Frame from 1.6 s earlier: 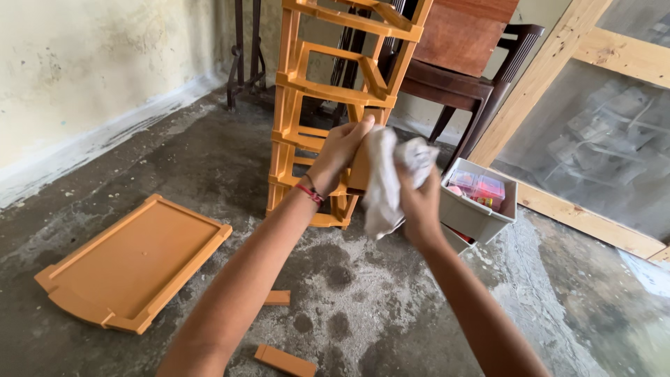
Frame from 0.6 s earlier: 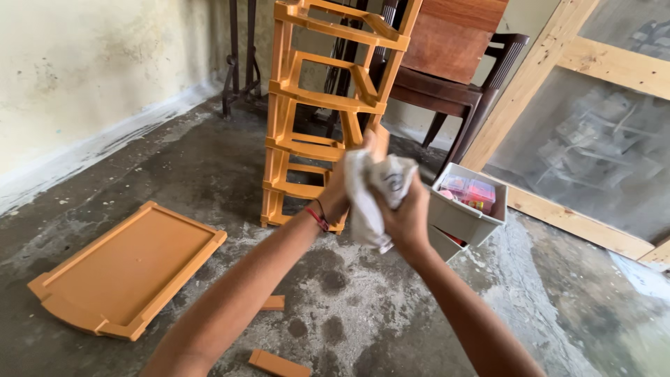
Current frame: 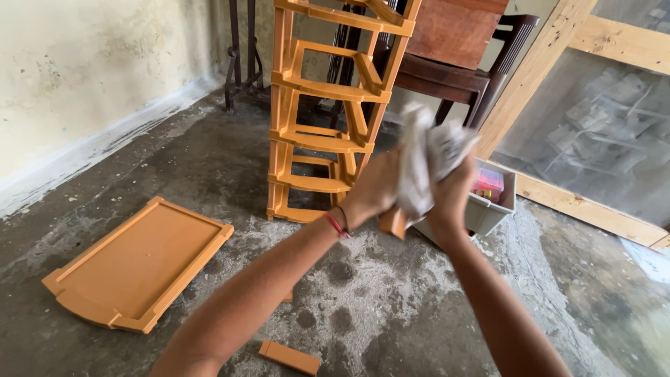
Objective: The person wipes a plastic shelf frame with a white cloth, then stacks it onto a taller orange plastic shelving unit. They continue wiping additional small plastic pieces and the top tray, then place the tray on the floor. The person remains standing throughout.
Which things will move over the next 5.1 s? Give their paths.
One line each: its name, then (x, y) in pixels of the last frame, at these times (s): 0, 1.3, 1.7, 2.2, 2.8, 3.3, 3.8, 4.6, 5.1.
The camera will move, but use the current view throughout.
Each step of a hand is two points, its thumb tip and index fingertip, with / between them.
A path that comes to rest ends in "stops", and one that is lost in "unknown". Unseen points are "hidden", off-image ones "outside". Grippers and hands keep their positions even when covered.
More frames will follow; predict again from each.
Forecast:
white cloth: (429, 157) (366, 273) (333, 229) (333, 229) hidden hidden hidden (350, 281) (362, 256)
orange plastic post: (396, 218) (363, 133) (368, 148) outside outside outside outside hidden hidden
orange plastic post: (289, 358) (289, 358) (289, 358) (289, 358) (289, 358) (289, 358) (289, 358) (289, 358) (320, 281)
tall orange plastic shelving unit: (329, 108) (329, 108) (329, 108) (329, 108) (318, 88) (310, 71) (295, 48) (333, 105) (333, 105)
left hand: (403, 150)/(404, 172) (374, 151)/(369, 129) (359, 163)/(350, 145) (319, 113)/(309, 82) (311, 135)/(311, 89) (313, 137)/(311, 88) (309, 133)/(307, 85) (302, 371)/(320, 322) (322, 266)/(313, 291)
right hand: (417, 147)/(433, 132) (360, 258)/(369, 255) (383, 172)/(385, 148) outside outside outside outside (339, 307)/(354, 275) (376, 238)/(375, 237)

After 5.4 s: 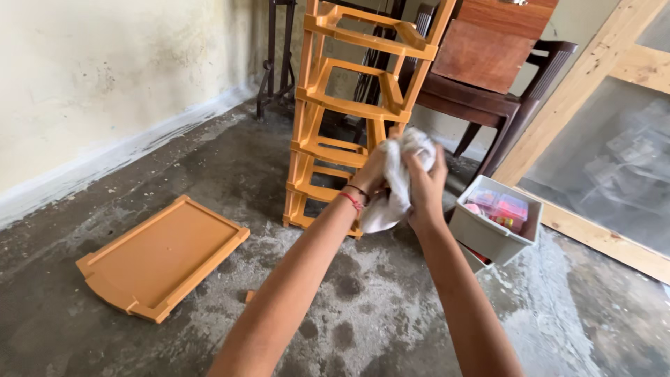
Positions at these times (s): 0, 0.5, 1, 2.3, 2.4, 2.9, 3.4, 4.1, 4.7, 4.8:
white cloth: (398, 176) (443, 175) (438, 175) (435, 179) (416, 191) (404, 193) (410, 187) (449, 180) (401, 259) (401, 259)
orange plastic post: (394, 136) (424, 217) (409, 212) (404, 170) (405, 154) (426, 150) (408, 135) (412, 209) (370, 164) (372, 149)
left hand: (401, 138)/(404, 155) (451, 176)/(457, 183) (432, 155)/(433, 168) (413, 134)/(430, 156) (401, 134)/(420, 155) (417, 137)/(427, 176) (401, 130)/(417, 162) (432, 179)/(428, 194) (369, 149)/(364, 146) (365, 135)/(361, 133)
right hand: (412, 161)/(429, 147) (443, 163)/(454, 158) (435, 167)/(448, 157) (427, 163)/(438, 157) (412, 177)/(421, 169) (407, 175)/(426, 165) (405, 176)/(418, 167) (447, 171)/(454, 163) (430, 178)/(404, 183) (418, 163)/(390, 168)

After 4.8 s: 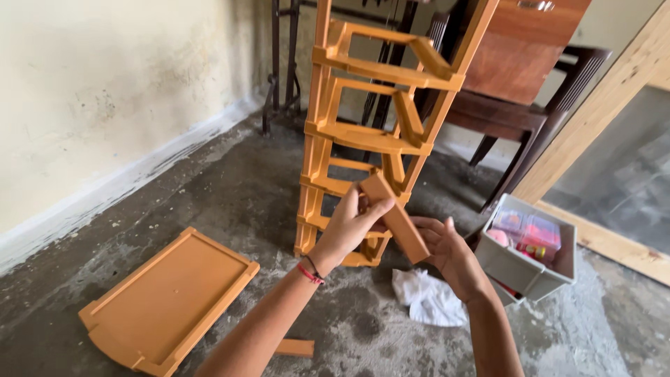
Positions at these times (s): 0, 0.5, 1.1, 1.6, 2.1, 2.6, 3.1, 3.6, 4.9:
white cloth: (429, 297) (429, 297) (429, 297) (429, 297) (429, 297) (429, 297) (429, 297) (429, 297) (387, 270)
orange plastic post: (396, 218) (499, 207) (474, 6) (432, 28) (434, 33) (426, 39) (433, 20) stops
orange plastic post: (294, 348) (294, 348) (294, 348) (294, 348) (294, 348) (294, 348) (294, 348) (294, 348) (341, 171)
tall orange plastic shelving unit: (366, 147) (368, 141) (375, 115) (376, 91) (380, 89) (378, 84) (381, 81) (378, 88) (378, 88)
left hand: (387, 201)/(381, 192) (403, 90)/(386, 66) (409, 82)/(383, 97) (409, 67)/(383, 85) (410, 69)/(385, 85) (407, 72)/(382, 86) (403, 58)/(390, 71) (288, 287)/(275, 265) (342, 173)/(335, 176)
right hand: (449, 223)/(414, 223) (487, 208)/(484, 205) (456, 20)/(468, 13) (420, 44)/(429, 40) (423, 47)/(431, 45) (413, 60)/(426, 48) outside (404, 231)/(401, 237) (394, 206)/(391, 214)

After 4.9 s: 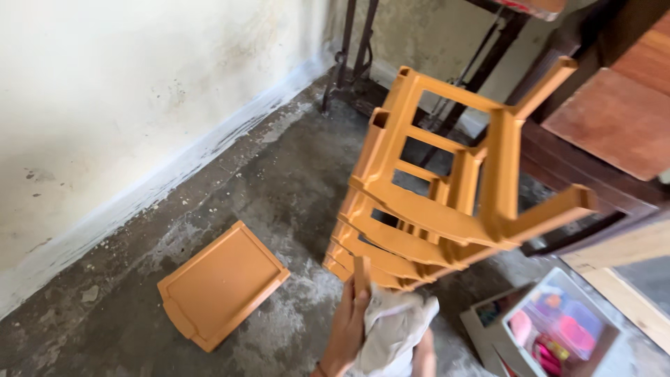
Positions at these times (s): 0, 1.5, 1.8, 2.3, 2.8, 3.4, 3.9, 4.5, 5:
white cloth: (394, 331) outside (522, 332) outside outside (520, 279) (460, 246) (433, 166) (426, 165)
orange plastic post: (361, 285) (436, 283) (458, 343) (456, 270) (455, 259) (455, 313) (464, 267) (509, 225) (490, 151)
tall orange plastic shelving unit: (424, 194) (424, 194) (424, 194) (424, 194) (424, 194) (424, 194) (424, 194) (436, 204) (433, 197)
left hand: (360, 292)/(357, 276) (441, 299)/(440, 283) (470, 327)/(464, 288) (465, 316)/(470, 286) (441, 265)/(453, 282) (454, 273)/(465, 290) (464, 269)/(458, 263) (438, 186)/(428, 185) (432, 188)/(423, 189)
right hand: (412, 308)/(410, 299) (449, 341)/(469, 305) (494, 310)/(507, 290) (457, 351)/(486, 311) (454, 368)/(486, 324) (511, 271)/(512, 254) (471, 274)/(449, 254) (567, 208)/(530, 197) (539, 136)/(518, 129)

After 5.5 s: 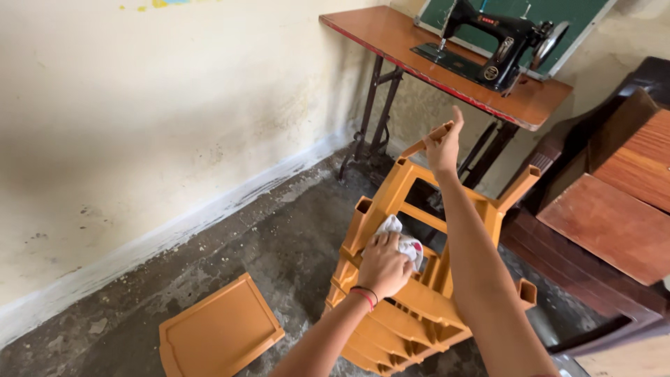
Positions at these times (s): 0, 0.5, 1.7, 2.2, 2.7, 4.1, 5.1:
white cloth: (400, 241) (401, 243) (401, 242) (399, 241) (402, 238) (401, 236) (402, 227)
orange plastic post: (427, 141) (408, 143) (414, 142) (417, 138) (411, 148) (406, 140) (406, 140)
tall orange plastic shelving unit: (414, 267) (414, 263) (416, 262) (414, 260) (417, 257) (416, 246) (414, 257)
left hand: (410, 263)/(400, 268) (409, 263)/(402, 265) (408, 263)/(401, 264) (407, 261)/(399, 264) (409, 261)/(402, 262) (408, 254)/(401, 256) (405, 248)/(407, 241)
right hand: (428, 140)/(452, 115) (410, 140)/(416, 120) (414, 143)/(422, 122) (421, 126)/(432, 121) (425, 130)/(438, 125) (393, 102)/(416, 95) (418, 253)/(430, 251)

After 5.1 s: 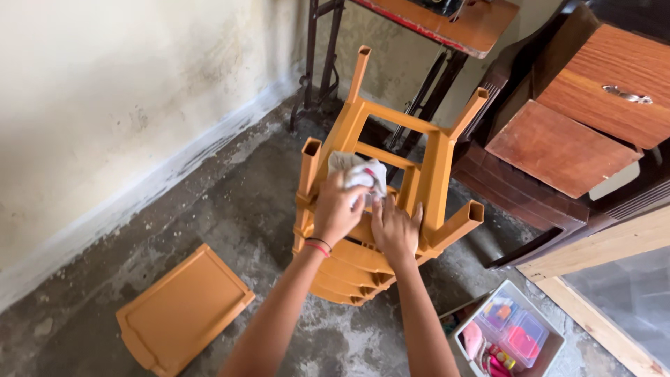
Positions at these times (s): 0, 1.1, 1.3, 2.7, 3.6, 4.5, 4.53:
white cloth: (359, 176) (207, 328) (200, 326) (240, 373) outside outside outside
orange plastic tray: (185, 309) (185, 309) (184, 305) outside outside outside outside
tall orange plastic shelving unit: (375, 204) (385, 275) (339, 336) stops
left hand: (363, 197)/(365, 189) (220, 360)/(224, 332) (215, 350)/(219, 325) (244, 374)/(249, 364) outside outside outside
right hand: (377, 200)/(390, 197) (441, 276)/(450, 261) outside/(363, 374) outside outside outside outside

